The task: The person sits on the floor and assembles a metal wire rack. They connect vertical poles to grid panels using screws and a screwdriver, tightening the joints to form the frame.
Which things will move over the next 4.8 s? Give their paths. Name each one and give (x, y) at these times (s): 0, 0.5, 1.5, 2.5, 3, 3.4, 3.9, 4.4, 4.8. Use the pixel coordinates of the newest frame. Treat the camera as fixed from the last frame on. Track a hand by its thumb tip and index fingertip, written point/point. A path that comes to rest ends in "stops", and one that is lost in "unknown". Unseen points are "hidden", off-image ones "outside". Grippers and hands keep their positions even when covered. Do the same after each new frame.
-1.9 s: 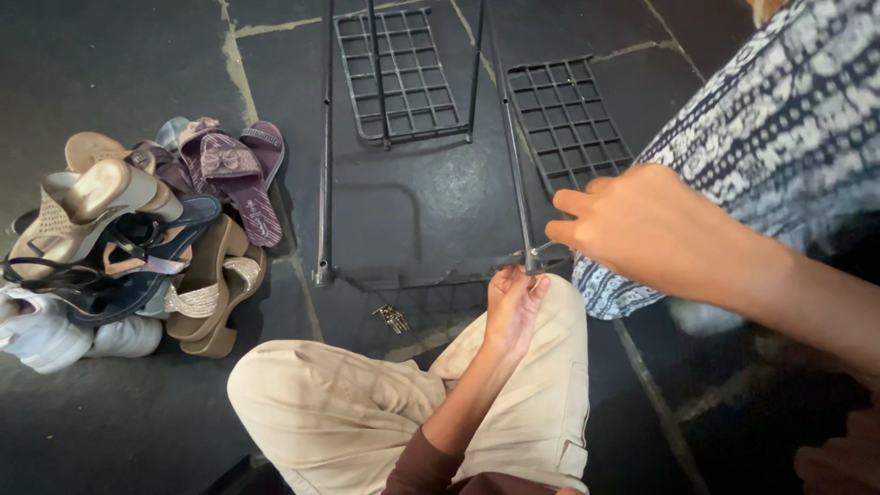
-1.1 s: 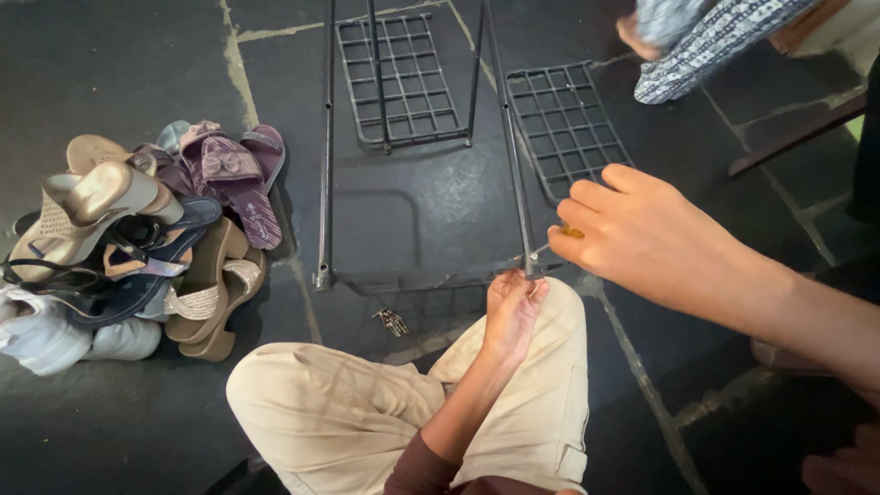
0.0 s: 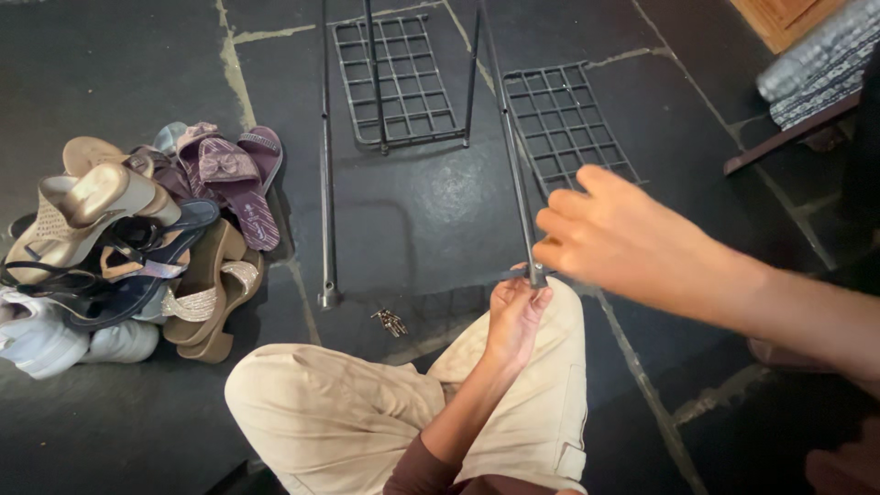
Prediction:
yellow-handled screwdriver: (549, 245) (551, 256) (574, 242) (543, 272) (621, 282) (603, 333) (606, 344) stops
black U-shaped rack frame with attached grid panel: (527, 231) (524, 233) (519, 233) (518, 231) (518, 227) (516, 222) (521, 221) (528, 209) (543, 183)
left hand: (532, 279)/(531, 268) (527, 277)/(529, 270) (525, 281)/(527, 276) (514, 278)/(514, 277) (507, 274)/(514, 275) (509, 274)/(511, 276) (505, 273)/(510, 277) (390, 303)/(397, 297) (363, 315)/(356, 307)
right hand: (577, 251)/(568, 253) (582, 252)/(577, 246) (594, 252)/(591, 250) (579, 262)/(574, 259) (630, 289)/(628, 278) (597, 328)/(609, 321) (570, 281)/(554, 254) (595, 239)/(596, 225) (611, 200)/(612, 194)

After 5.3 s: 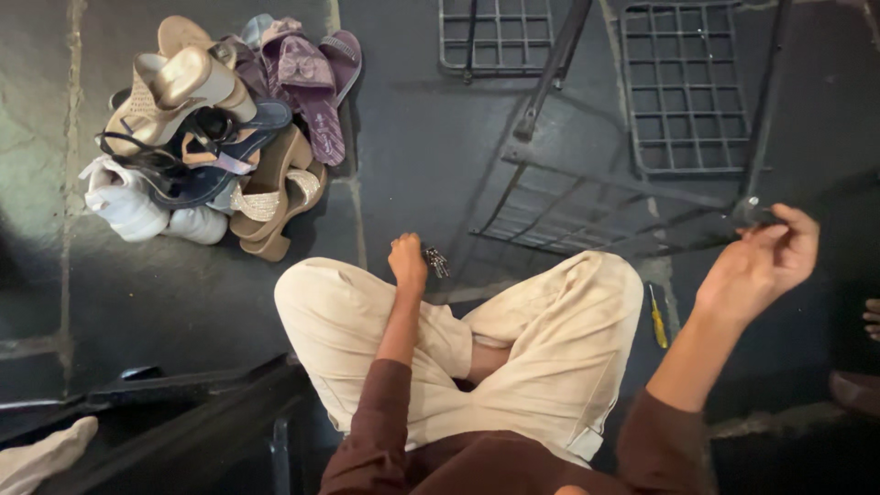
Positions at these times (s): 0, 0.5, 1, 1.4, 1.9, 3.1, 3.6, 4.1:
black U-shaped rack frame with attached grid panel: (674, 197) (699, 229) (750, 222) (683, 210) (698, 231) (877, 175) stops
small metal bolt with nut: hidden (429, 221) (519, 280) (570, 309) (568, 313) (547, 203) (568, 203) (584, 205)
left hand: (411, 249)/(416, 244) (431, 227)/(428, 223) (532, 287)/(534, 284) (568, 314)/(573, 307) (571, 321)/(578, 308) (506, 275)/(489, 272) (560, 216)/(563, 211) (578, 213)/(578, 207)
right hand: (775, 216)/(776, 212) (801, 223)/(801, 222) (808, 196)/(801, 186) (752, 136)/(747, 121) (578, 329)/(580, 320) (570, 205)/(563, 198) (578, 210)/(577, 191) (591, 205)/(586, 208)

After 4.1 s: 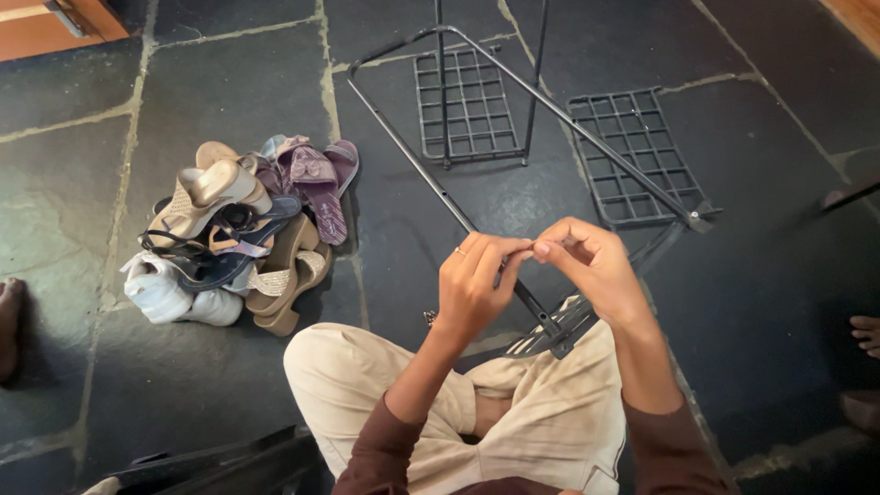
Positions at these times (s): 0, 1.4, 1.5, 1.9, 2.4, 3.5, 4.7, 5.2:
small metal bolt with nut: (532, 246) (544, 249) (542, 253) (539, 248) (550, 253) (541, 255) (547, 264) (546, 266)
left hand: (525, 252)/(522, 246) (543, 251)/(530, 255) (544, 250)/(529, 256) (536, 255)/(531, 241) (548, 259)/(541, 249) (536, 261)/(532, 250) (537, 266)/(537, 253) (540, 268)/(539, 259)
right hand: (542, 248)/(539, 251) (552, 257)/(545, 242) (548, 256)/(542, 257) (553, 248)/(548, 253) (559, 259)/(556, 257) (560, 258)/(548, 250) (560, 261)/(557, 262) (555, 265)/(558, 264)

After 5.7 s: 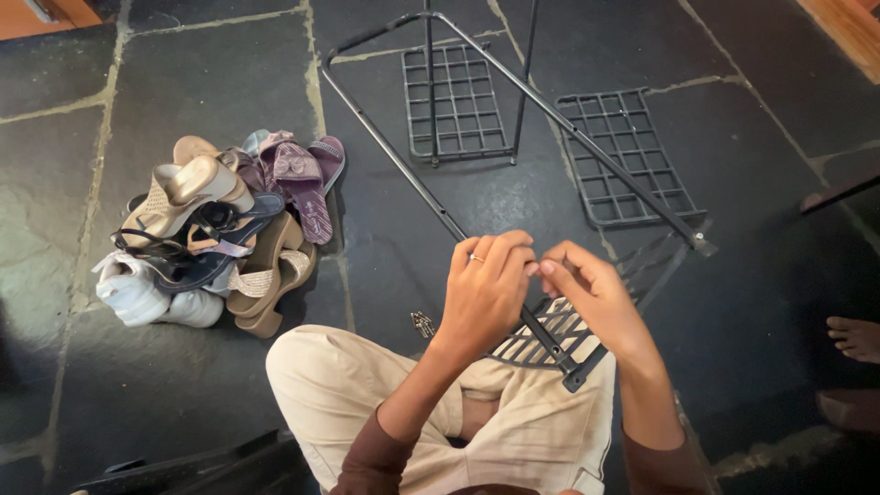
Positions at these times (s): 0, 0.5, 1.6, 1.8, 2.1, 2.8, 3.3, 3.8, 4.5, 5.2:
left hand: (528, 268)/(530, 257) (528, 266)/(530, 253) (526, 264)/(517, 247) (520, 267)/(521, 251) (520, 264)/(517, 253) (526, 272)/(523, 250) (526, 275)/(520, 256) (532, 276)/(523, 266) (539, 284)/(526, 261) (540, 288)/(528, 271)
right hand: (547, 268)/(540, 277) (544, 259)/(537, 278) (537, 265)/(532, 267) (539, 262)/(530, 267) (534, 268)/(530, 272) (543, 268)/(537, 270) (544, 271)/(539, 272) (553, 282)/(547, 281) stops

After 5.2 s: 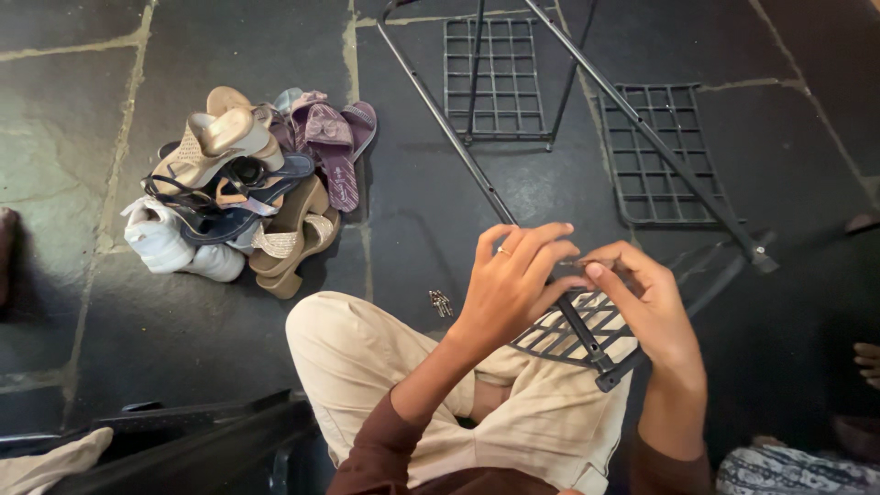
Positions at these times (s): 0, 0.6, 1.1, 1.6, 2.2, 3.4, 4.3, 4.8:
left hand: (577, 274)/(567, 255) (573, 272)/(567, 258) (581, 274)/(564, 261) (578, 272)/(562, 265) (575, 270)/(562, 267) (571, 273)/(558, 265) (571, 273)/(562, 267) (567, 272)/(559, 277)

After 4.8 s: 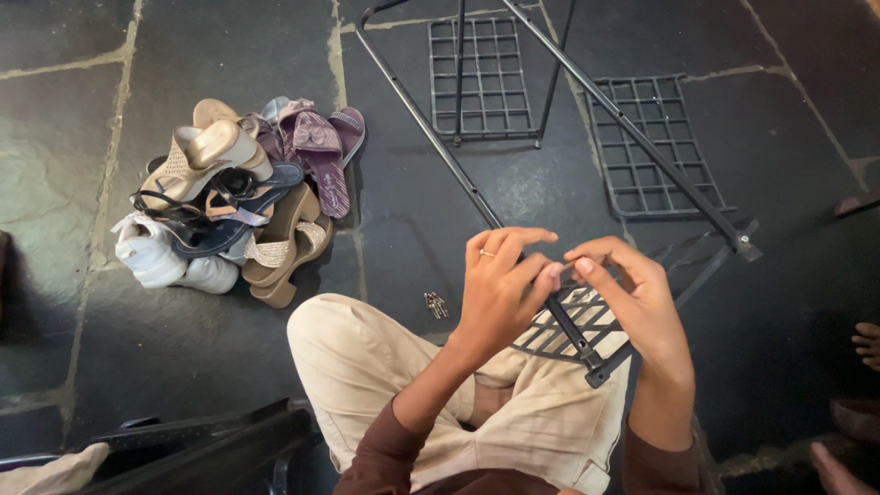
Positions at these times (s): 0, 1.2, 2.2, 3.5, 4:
left hand: (557, 269)/(549, 273) (567, 278)/(550, 272) stops

